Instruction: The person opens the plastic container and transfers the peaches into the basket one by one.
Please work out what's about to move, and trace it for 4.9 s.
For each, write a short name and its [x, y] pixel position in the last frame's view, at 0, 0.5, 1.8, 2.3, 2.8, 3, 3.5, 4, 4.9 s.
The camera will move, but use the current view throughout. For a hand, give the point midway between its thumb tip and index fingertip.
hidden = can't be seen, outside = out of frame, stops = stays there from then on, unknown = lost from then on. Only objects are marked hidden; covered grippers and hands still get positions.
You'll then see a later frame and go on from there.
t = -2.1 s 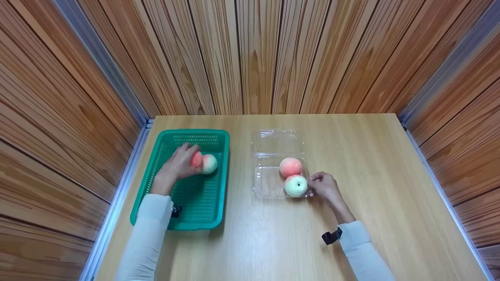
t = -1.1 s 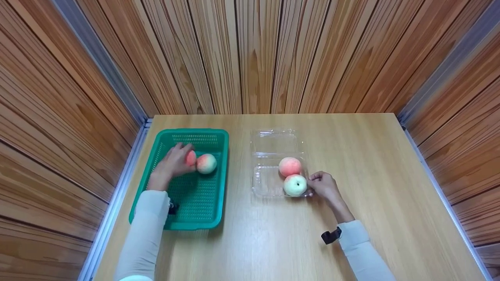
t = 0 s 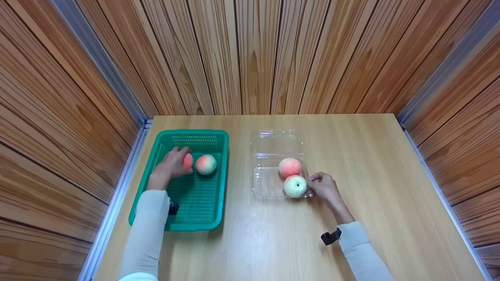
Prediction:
red-pink peach: [184, 161] [183, 163] [183, 169] [183, 171] stops
left hand: [195, 161] [195, 164] [195, 169] [196, 172] [195, 171] [195, 171] [195, 169] [193, 164] [192, 161]

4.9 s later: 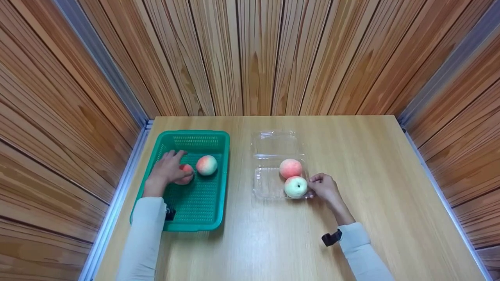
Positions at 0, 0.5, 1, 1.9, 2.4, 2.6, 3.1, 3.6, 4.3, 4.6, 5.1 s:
left hand: [193, 162] [192, 161] [195, 159] [196, 155] [198, 153] [199, 152] [201, 152] [202, 152] [205, 151] [207, 150] [213, 149]

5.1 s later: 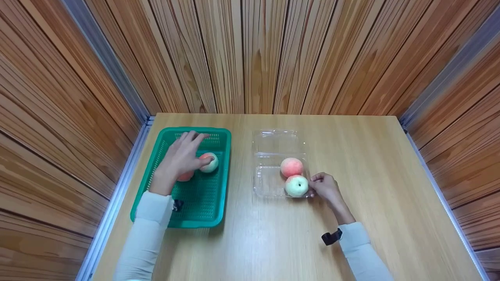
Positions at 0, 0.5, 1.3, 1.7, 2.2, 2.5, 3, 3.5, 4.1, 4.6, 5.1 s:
left hand: [215, 147] [222, 146] [231, 144] [236, 143] [240, 145] [243, 146] [249, 148] [256, 150] [261, 152] [267, 154] [273, 156]

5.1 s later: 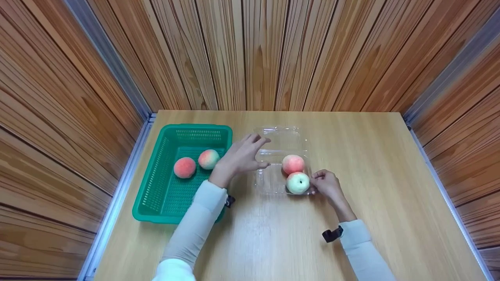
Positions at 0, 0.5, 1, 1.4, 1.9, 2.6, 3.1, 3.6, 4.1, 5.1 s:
left hand: [274, 153] [280, 155] [286, 158] [289, 159] [293, 161] [299, 163] [303, 167] [305, 171] [307, 175] [306, 182]

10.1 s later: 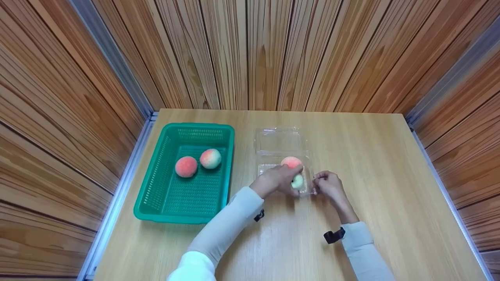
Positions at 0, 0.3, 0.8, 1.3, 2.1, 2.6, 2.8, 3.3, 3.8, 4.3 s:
pale green peach with dark stem: [292, 180] [292, 180] [290, 179] [286, 176] [283, 170] [282, 169] [281, 168] [279, 166] [277, 165] [273, 163]
left hand: [303, 185] [303, 185] [301, 184] [298, 181] [296, 176] [294, 174] [293, 174] [292, 172] [289, 170] [285, 168]

